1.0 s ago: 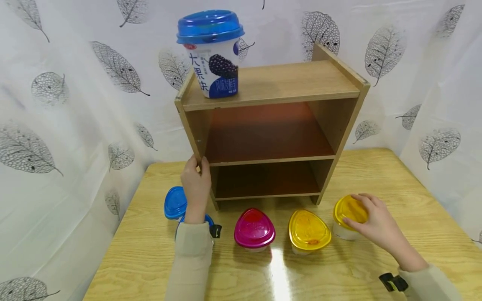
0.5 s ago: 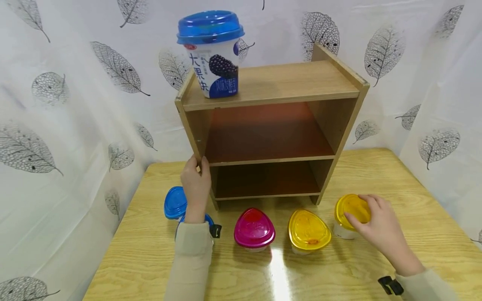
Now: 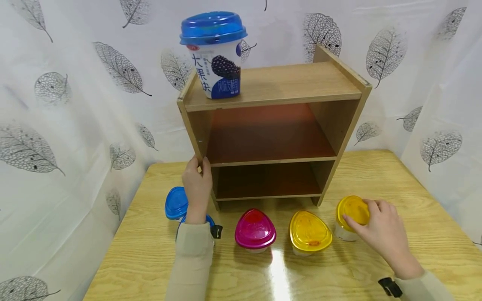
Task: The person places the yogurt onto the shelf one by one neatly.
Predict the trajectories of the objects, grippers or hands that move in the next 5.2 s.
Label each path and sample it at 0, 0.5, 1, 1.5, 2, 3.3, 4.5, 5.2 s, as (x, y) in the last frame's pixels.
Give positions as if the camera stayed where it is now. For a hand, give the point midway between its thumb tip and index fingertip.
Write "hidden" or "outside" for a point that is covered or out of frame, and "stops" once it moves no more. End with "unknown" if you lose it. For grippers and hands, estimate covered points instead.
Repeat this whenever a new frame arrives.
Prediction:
right hand: (355, 211) (354, 210) (355, 210) (357, 210) (359, 211) (370, 211) (372, 211) (376, 212)

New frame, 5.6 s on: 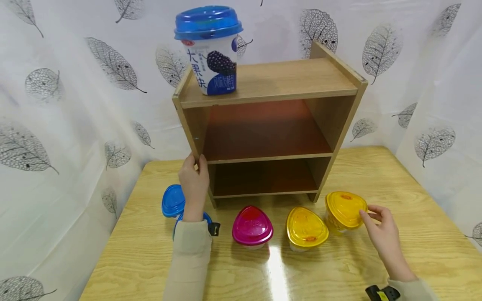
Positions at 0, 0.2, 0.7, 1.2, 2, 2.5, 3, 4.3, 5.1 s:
right hand: (367, 210) (366, 205) (369, 203) (366, 209) (367, 203) (364, 207) (364, 205) (342, 216) (342, 213)

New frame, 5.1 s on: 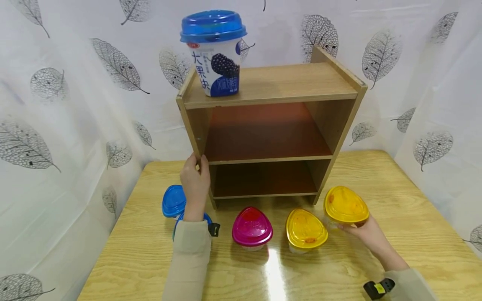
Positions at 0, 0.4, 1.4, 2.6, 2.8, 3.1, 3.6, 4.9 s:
yellow-lidded mango yogurt cup: (346, 207) (347, 203) (350, 195) (353, 188) (354, 187) (354, 185) (355, 182) (362, 174)
right hand: (341, 215) (343, 211) (346, 203) (349, 197) (349, 195) (349, 193) (350, 190) (356, 182)

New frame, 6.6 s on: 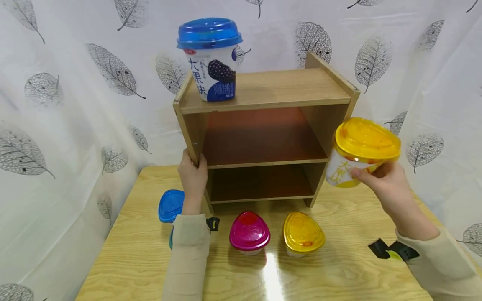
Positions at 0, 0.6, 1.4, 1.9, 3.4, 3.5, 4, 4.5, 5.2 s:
yellow-lidded mango yogurt cup: (361, 151) (360, 137) (349, 104) (341, 70) (315, 52) stops
right hand: (355, 158) (352, 144) (339, 110) (334, 78) (313, 51) (313, 51) (347, 73) (313, 203) (297, 228)

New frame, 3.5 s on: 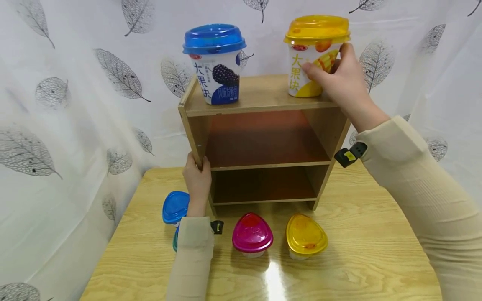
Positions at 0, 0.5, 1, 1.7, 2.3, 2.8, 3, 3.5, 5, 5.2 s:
right hand: (315, 55) (348, 77) (315, 205) (299, 230) (303, 226) (298, 226) (299, 227) (303, 225) stops

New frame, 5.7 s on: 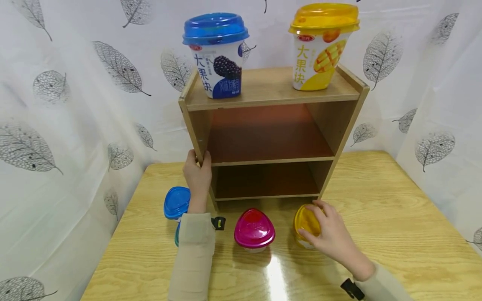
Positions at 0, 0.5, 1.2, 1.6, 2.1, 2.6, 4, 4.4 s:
right hand: (303, 220) (306, 219) (309, 220) (310, 221) (313, 220) (317, 218) (317, 232) (315, 232)

